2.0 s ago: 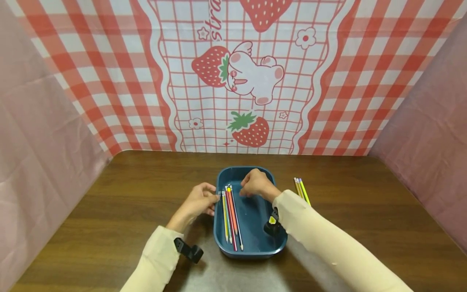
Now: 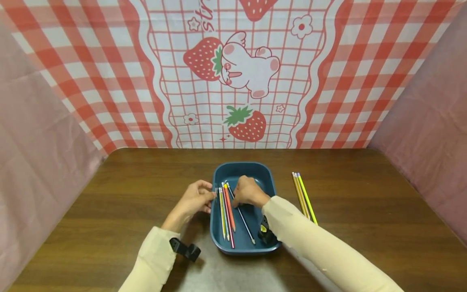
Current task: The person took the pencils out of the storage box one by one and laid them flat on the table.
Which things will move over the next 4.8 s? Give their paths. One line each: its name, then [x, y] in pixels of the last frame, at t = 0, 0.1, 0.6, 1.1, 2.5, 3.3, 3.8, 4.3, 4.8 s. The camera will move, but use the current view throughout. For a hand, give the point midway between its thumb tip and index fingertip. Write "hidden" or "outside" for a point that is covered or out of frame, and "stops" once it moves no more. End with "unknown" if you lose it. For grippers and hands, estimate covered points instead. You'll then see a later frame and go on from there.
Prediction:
dark blue striped pencil: [241, 213] [241, 213] [242, 214] [242, 211] [254, 189] [281, 179] [301, 185] [309, 195] [311, 200]
right hand: [241, 203] [240, 203] [239, 204] [240, 201] [252, 178] [280, 167] [299, 173] [308, 182] [309, 189]

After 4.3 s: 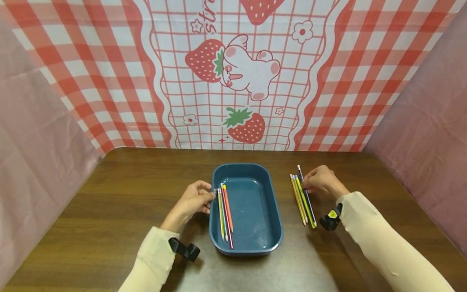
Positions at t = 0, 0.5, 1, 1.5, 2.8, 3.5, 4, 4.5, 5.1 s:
right hand: [305, 184] [307, 191] [308, 192] [308, 193] [283, 170] [251, 177] [241, 190] [234, 197] [233, 199]

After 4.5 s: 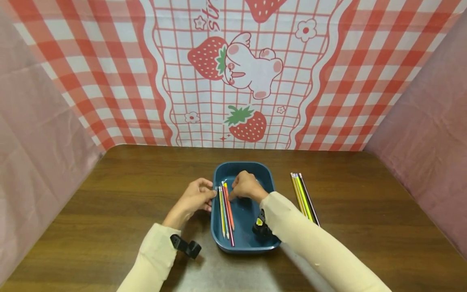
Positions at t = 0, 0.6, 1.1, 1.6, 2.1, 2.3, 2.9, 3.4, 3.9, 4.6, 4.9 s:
orange pencil with yellow cap: [230, 207] [230, 207] [234, 205] [235, 204] [238, 199] [240, 196] [250, 188] [262, 181] [273, 178] [289, 182] [295, 184]
right hand: [235, 195] [234, 197] [234, 198] [234, 196] [236, 190] [238, 188] [249, 179] [261, 172] [273, 170] [289, 172] [295, 175]

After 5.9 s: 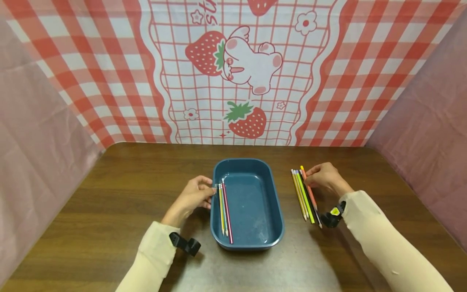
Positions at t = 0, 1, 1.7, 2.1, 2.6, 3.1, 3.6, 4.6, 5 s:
right hand: [309, 180] [311, 186] [311, 186] [311, 186] [311, 182] [308, 175] [297, 167] [275, 163] [266, 165]

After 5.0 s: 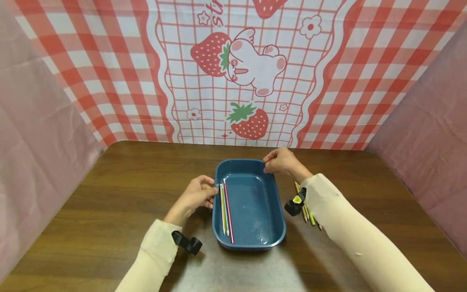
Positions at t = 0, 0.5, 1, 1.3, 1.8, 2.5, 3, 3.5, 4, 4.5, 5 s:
right hand: [268, 166] [256, 174] [248, 180] [245, 183] [237, 190] [232, 195] stops

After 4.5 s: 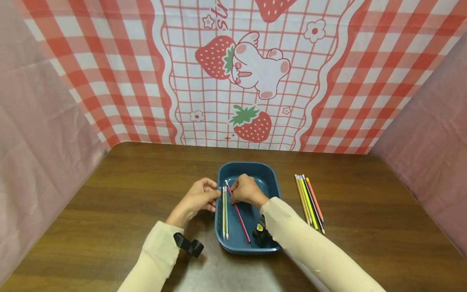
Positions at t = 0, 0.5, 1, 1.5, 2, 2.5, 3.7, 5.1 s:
red striped pencil: [238, 211] [238, 209] [244, 206] [249, 202] [254, 197] [264, 192] [286, 189] [310, 197]
right hand: [235, 198] [235, 196] [240, 192] [246, 188] [252, 182] [261, 178] [283, 174] [305, 182]

